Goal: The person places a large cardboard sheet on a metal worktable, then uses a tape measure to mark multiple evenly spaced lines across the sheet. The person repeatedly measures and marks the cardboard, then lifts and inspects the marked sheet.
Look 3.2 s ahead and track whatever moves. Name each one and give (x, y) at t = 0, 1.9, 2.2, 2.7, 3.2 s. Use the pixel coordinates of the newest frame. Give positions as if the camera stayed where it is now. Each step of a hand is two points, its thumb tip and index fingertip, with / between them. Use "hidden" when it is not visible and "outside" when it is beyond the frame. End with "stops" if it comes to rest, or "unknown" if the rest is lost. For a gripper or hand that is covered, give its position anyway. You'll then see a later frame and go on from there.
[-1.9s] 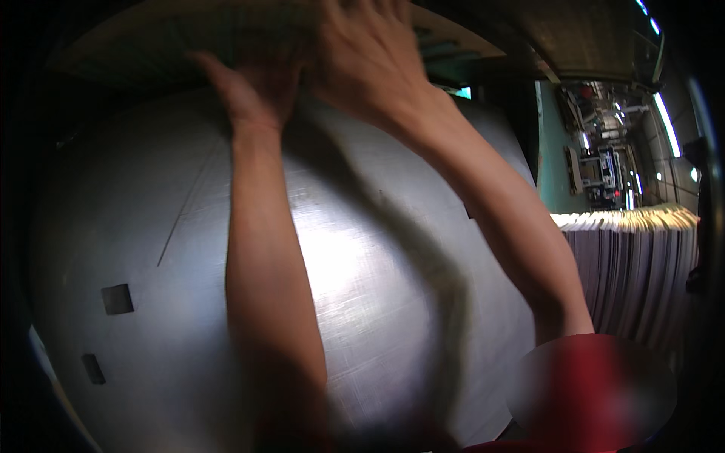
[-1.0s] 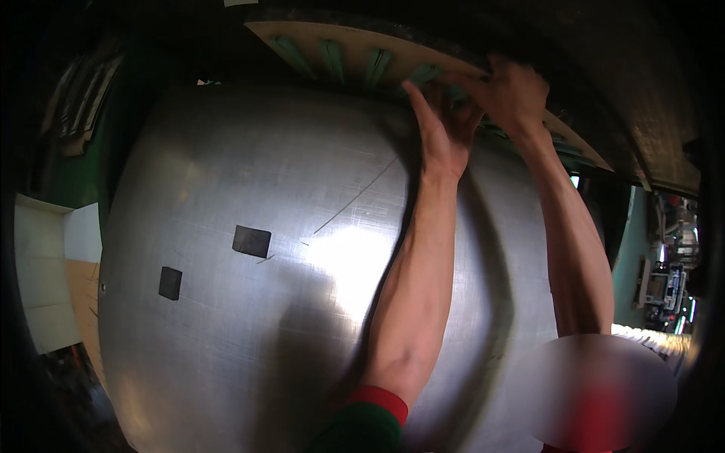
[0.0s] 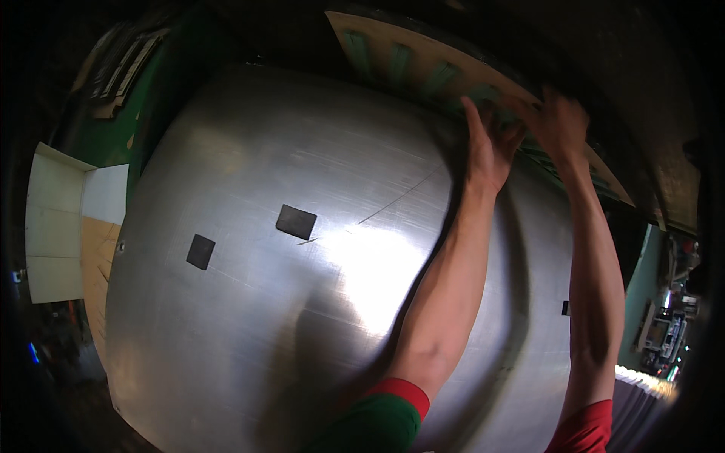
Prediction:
left hand: (454, 97)/(500, 91) (468, 76)/(490, 74) (471, 75)/(490, 69) (464, 75)/(493, 76) (504, 85)/(496, 87)

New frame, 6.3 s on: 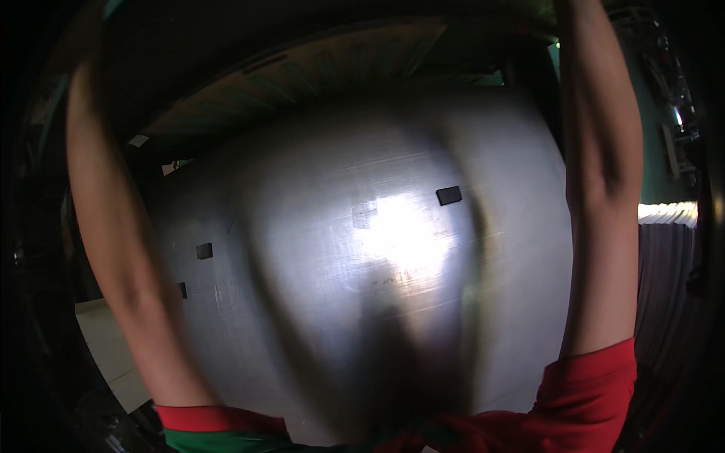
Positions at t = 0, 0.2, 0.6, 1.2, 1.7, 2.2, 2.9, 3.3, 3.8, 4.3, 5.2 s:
large brown cardboard sheet: hidden hidden (567, 427) (567, 427) (560, 426) outside (316, 415) (306, 411) (304, 405) (306, 397) (313, 382)
yellow control lever with button box: hidden hidden hidden hidden hidden hidden (262, 432) (272, 406) (273, 405) (282, 404) (286, 402)

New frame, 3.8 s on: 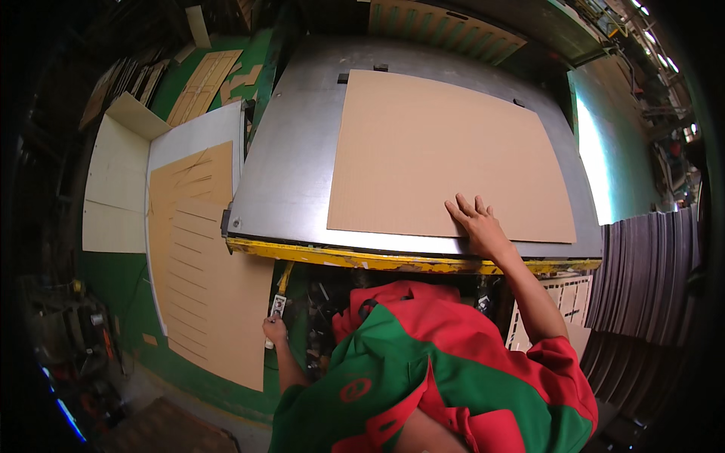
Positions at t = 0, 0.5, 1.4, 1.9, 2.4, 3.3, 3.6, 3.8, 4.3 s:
yellow control lever with button box: (278, 307) (288, 309) (293, 309) (305, 311) (317, 310) (325, 306) (324, 299) stops
left hand: (275, 313)/(274, 317) (287, 317)/(285, 322) (292, 318)/(289, 322) (309, 319)/(303, 325) (323, 318)/(322, 326) (348, 304)/(344, 301) (377, 299)/(382, 296) (377, 304)/(377, 300) (321, 301)/(323, 298)
right hand: (471, 230)/(448, 203) (468, 227)/(447, 201) (482, 236)/(445, 202) (480, 241)/(480, 231) (474, 265)/(468, 241) (512, 89)/(514, 70) (417, 174)/(421, 162) (406, 193)/(404, 180) (447, 188)/(447, 174)

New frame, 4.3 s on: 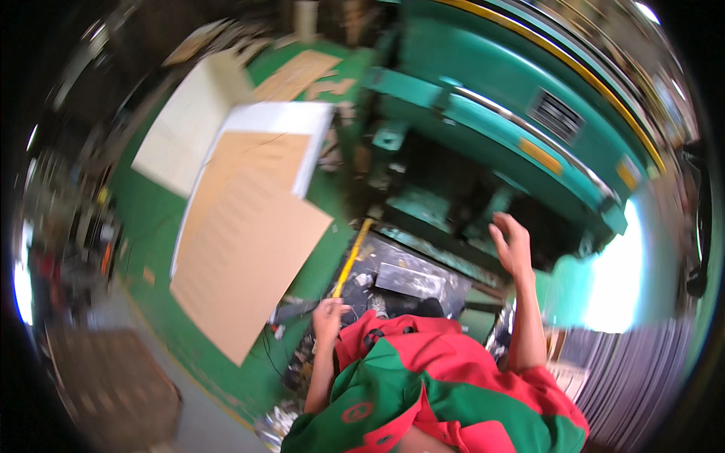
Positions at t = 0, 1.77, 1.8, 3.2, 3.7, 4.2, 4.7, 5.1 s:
large brown cardboard sheet: hidden (510, 228) (510, 228) (498, 246) (500, 265) stops
blue tape measure: (530, 409) (530, 409) (530, 409) (551, 407) (586, 345) (596, 350) (599, 342) (599, 333)
left hand: (339, 301)/(341, 300) (559, 256)/(561, 245) (559, 258)/(561, 245) (549, 294)/(556, 273) (576, 343)/(574, 341) (580, 228)/(582, 225) (573, 252)/(573, 241) (574, 256)/(576, 245)
right hand: (494, 228)/(497, 216) (532, 323)/(543, 313) (540, 325)/(551, 315) (552, 406)/(549, 409) (561, 356)/(573, 350) (532, 419)/(524, 427) (547, 408)/(541, 416) (555, 395)/(549, 404)

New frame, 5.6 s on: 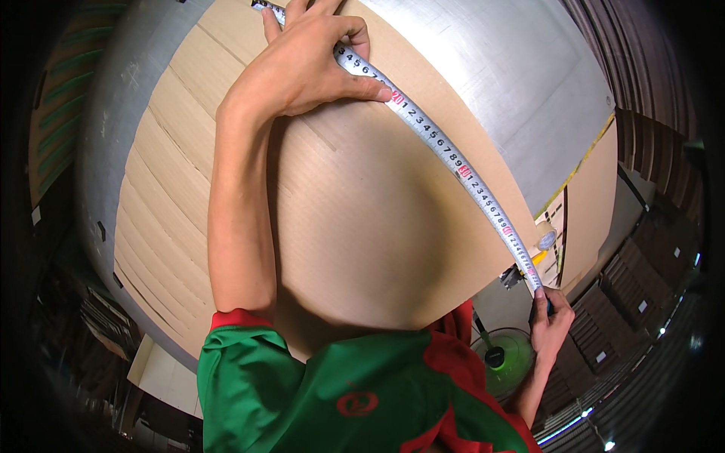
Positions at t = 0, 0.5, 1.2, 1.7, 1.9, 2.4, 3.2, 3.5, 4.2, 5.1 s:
blue tape measure: (545, 304) (545, 301) (545, 300) (554, 292) (564, 294) (561, 297) (557, 302) (557, 303) (556, 304) (559, 295)
left hand: (377, 102)/(347, 66) (376, 104)/(342, 68) (372, 100)/(342, 62) (363, 91)/(333, 51) (343, 72)/(318, 46) (336, 67)/(312, 44) (339, 68)/(319, 44) (339, 70)/(321, 41) (342, 69)/(321, 44) (320, 55)/(301, 36)

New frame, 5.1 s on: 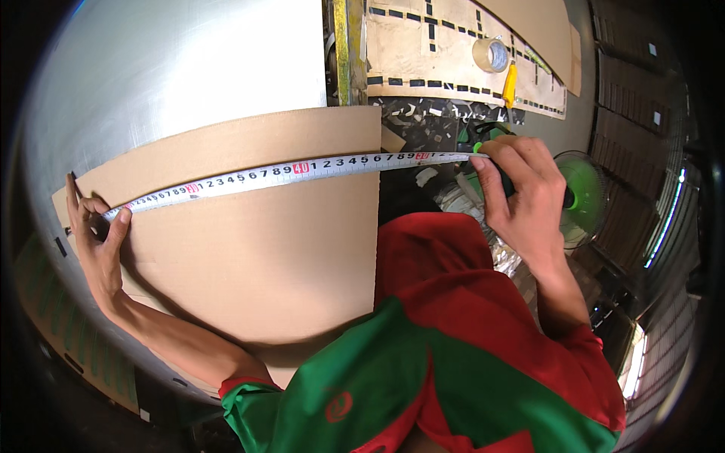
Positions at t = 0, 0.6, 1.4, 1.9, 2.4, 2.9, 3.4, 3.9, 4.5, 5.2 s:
blue tape measure: (495, 172) (507, 174) (504, 180) (504, 180) (504, 180) (504, 181) (498, 177) (454, 213) (408, 250) (207, 227)
left hand: (121, 209)/(106, 214) (113, 218)/(96, 225) (112, 221)/(96, 225) (112, 219)/(96, 225) (112, 219)/(97, 225) (113, 220)/(98, 220) (124, 212)/(103, 212) (143, 190)/(118, 191) (89, 213)/(75, 200) (56, 192)/(48, 194)
right hand: (482, 160)/(486, 151) (486, 166)/(490, 152) (486, 173)/(488, 155) (485, 172)/(488, 156) (485, 172)/(488, 157) (485, 173)/(489, 158) (491, 169)/(492, 157) (498, 150)/(499, 143) (499, 143)/(508, 142) (375, 79)/(400, 72)

